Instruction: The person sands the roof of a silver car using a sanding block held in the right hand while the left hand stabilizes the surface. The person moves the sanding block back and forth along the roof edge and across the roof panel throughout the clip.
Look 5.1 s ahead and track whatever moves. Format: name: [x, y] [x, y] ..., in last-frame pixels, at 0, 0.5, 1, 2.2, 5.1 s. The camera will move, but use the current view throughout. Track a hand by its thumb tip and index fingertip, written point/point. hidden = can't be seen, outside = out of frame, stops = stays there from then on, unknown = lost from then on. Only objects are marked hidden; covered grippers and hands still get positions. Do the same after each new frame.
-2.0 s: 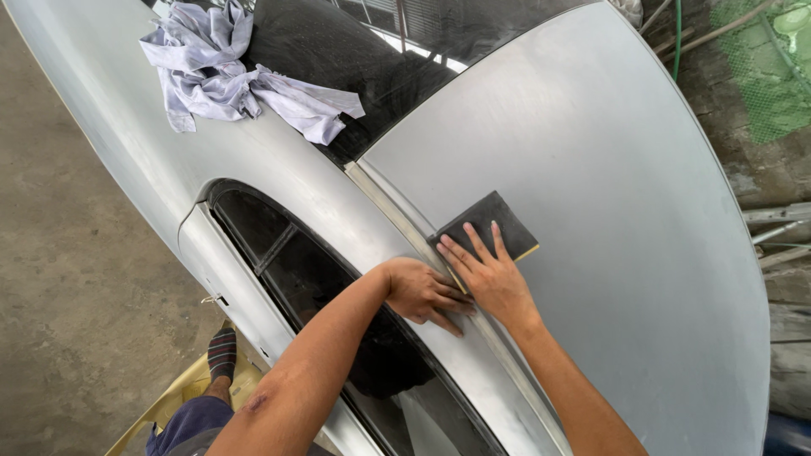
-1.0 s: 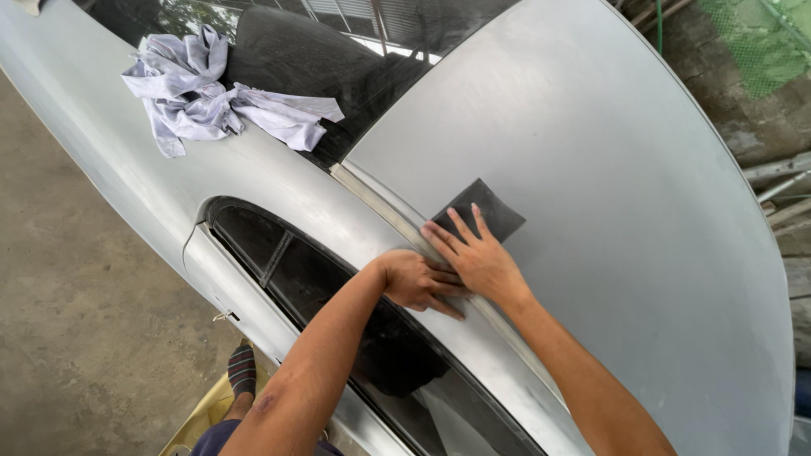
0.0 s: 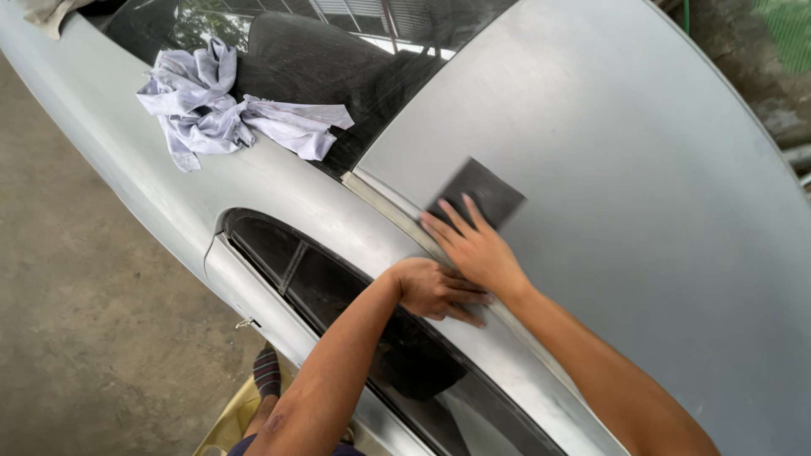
dark folded sandpaper with yellow edge: [473, 204] [460, 194] [469, 202] [471, 200] [761, 427]
left hand: [446, 328]/[495, 330] [450, 323]/[495, 329] [452, 323]/[496, 330] [449, 320]/[499, 322] [674, 454]/outside
right hand: [449, 250]/[425, 220] [449, 252]/[427, 220] [430, 244]/[409, 210] [432, 236]/[408, 202] outside

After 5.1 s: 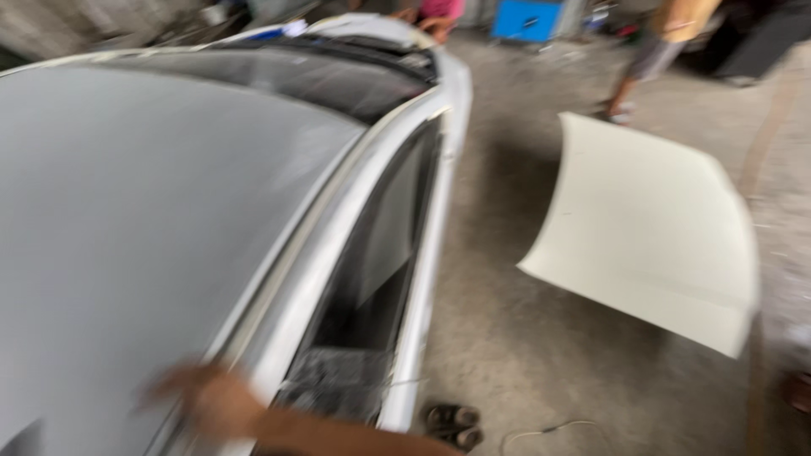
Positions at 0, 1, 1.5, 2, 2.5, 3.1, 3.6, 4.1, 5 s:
dark folded sandpaper with yellow edge: [23, 441] [131, 368] [125, 378] [166, 323] [210, 269] [189, 295] [209, 273] [237, 236] [267, 198]
left hand: [150, 453]/[162, 398] [154, 418]/[195, 371] [183, 404]/[206, 365] [208, 359]/[221, 334] [229, 321]/[230, 311] [239, 318]/[244, 300] [247, 301]/[248, 294] [269, 269]/[276, 254] [288, 233]/[304, 209]
right hand: [213, 360]/[177, 349] [270, 291]/[276, 267] [273, 294]/[275, 270] [273, 294]/[275, 268] [278, 281]/[296, 253] [299, 270]/[306, 242] [297, 270]/[305, 241] [296, 273]/[304, 241] [297, 265]/[308, 233]

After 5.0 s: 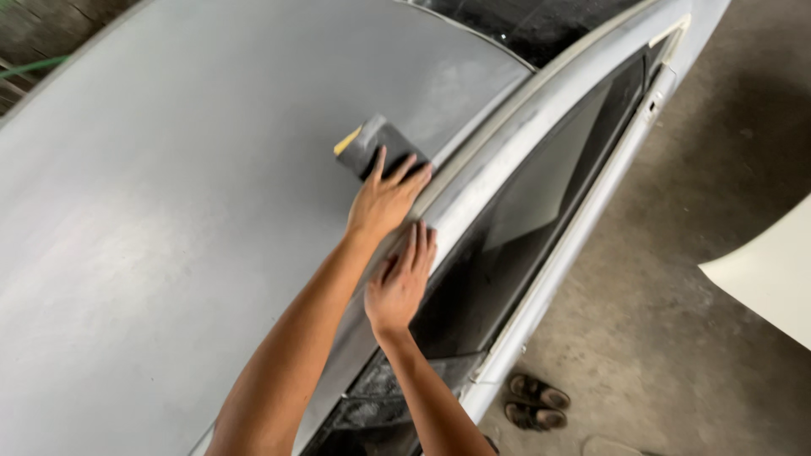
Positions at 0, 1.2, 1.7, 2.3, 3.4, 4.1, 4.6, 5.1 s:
dark folded sandpaper with yellow edge: [381, 156] [343, 197] [385, 148] [373, 168] [180, 387] outside [236, 364] [220, 356]
left hand: [398, 204]/[423, 175] [360, 248]/[381, 224] [397, 211]/[412, 188] [397, 219]/[391, 212] [218, 430]/[237, 388] outside outside outside
right hand: [396, 257]/[417, 220] [389, 265]/[410, 229] [389, 262]/[410, 226] [388, 264]/[407, 230] [264, 348]/[204, 371] outside [265, 369]/[212, 427] [259, 374]/[227, 411]

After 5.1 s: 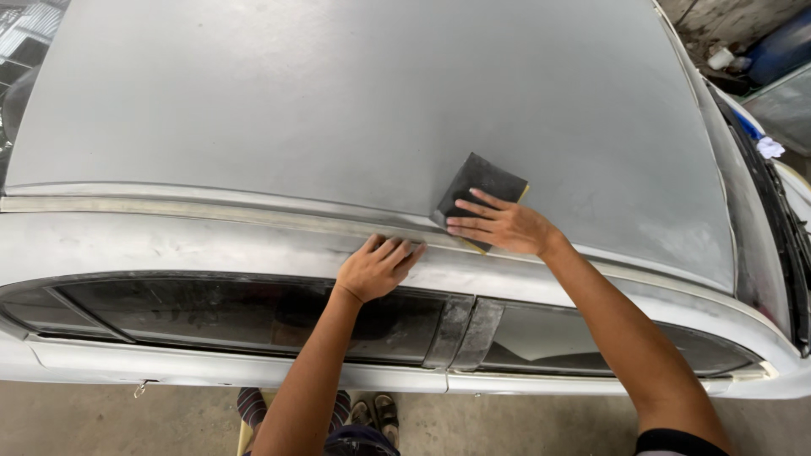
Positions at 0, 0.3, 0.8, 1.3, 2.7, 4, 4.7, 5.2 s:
dark folded sandpaper with yellow edge: [482, 200] [505, 206] [514, 211] [469, 205] [391, 188] [379, 183] [323, 175] [367, 178]
left hand: [419, 258]/[438, 232] [415, 255]/[436, 235] [414, 262]/[434, 240] [412, 266]/[431, 243] [413, 265]/[430, 242] [377, 287]/[405, 263] [374, 283]/[399, 262] [372, 279]/[399, 261]
right hand: [474, 233]/[444, 226] [509, 231]/[467, 237] [507, 238]/[472, 237] [501, 235]/[459, 240] [413, 226]/[373, 224] [387, 220]/[343, 219] [356, 217]/[316, 219] [375, 223]/[335, 216]

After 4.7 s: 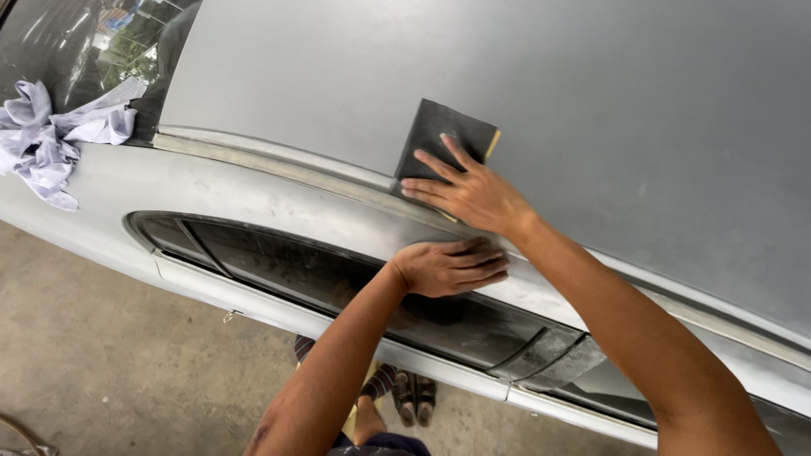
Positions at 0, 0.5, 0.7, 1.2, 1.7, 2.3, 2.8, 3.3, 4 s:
dark folded sandpaper with yellow edge: [445, 155] [494, 167] [493, 166] [443, 151] [479, 158] [522, 178] [517, 175] [528, 176] [420, 149]
left hand: [477, 285]/[513, 270] [476, 279]/[513, 269] [477, 281]/[513, 270] [476, 279]/[512, 267] [477, 284]/[512, 270] [476, 285]/[509, 270] [477, 286]/[508, 271] [456, 277]/[497, 267] [439, 276]/[467, 267]
right hand: [470, 207]/[427, 202] [491, 218]/[449, 203] [483, 217]/[444, 200] [465, 202]/[421, 192] [479, 210]/[437, 200] [516, 223]/[473, 211] [539, 222]/[490, 218] [514, 218]/[471, 207] [443, 199]/[397, 189]

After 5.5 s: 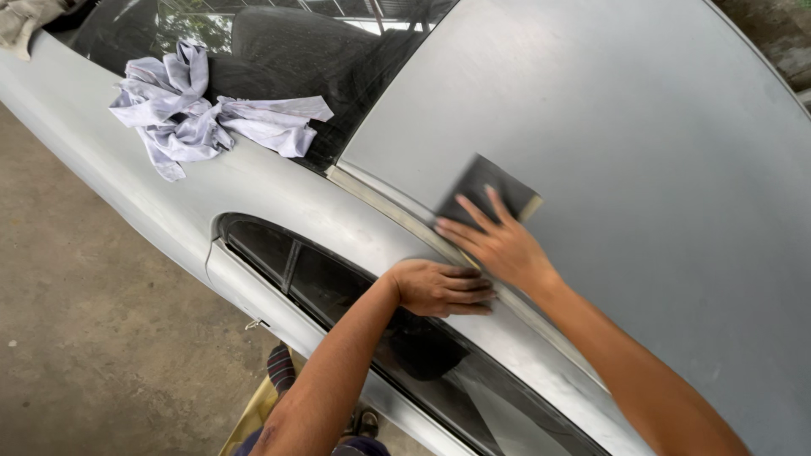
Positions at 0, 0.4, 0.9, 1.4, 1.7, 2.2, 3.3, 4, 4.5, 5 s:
dark folded sandpaper with yellow edge: [487, 205] [464, 191] [436, 173] [445, 177] [402, 149] [406, 155] [453, 183] [388, 141] [453, 184] [429, 168]
right hand: [474, 257]/[445, 233] [455, 245]/[426, 220] [444, 232]/[414, 212] [427, 220]/[400, 200] [409, 202]/[377, 187] [390, 197]/[364, 178] [434, 225]/[405, 204] [397, 200]/[364, 181] [435, 230]/[405, 207] [410, 214]/[386, 194]

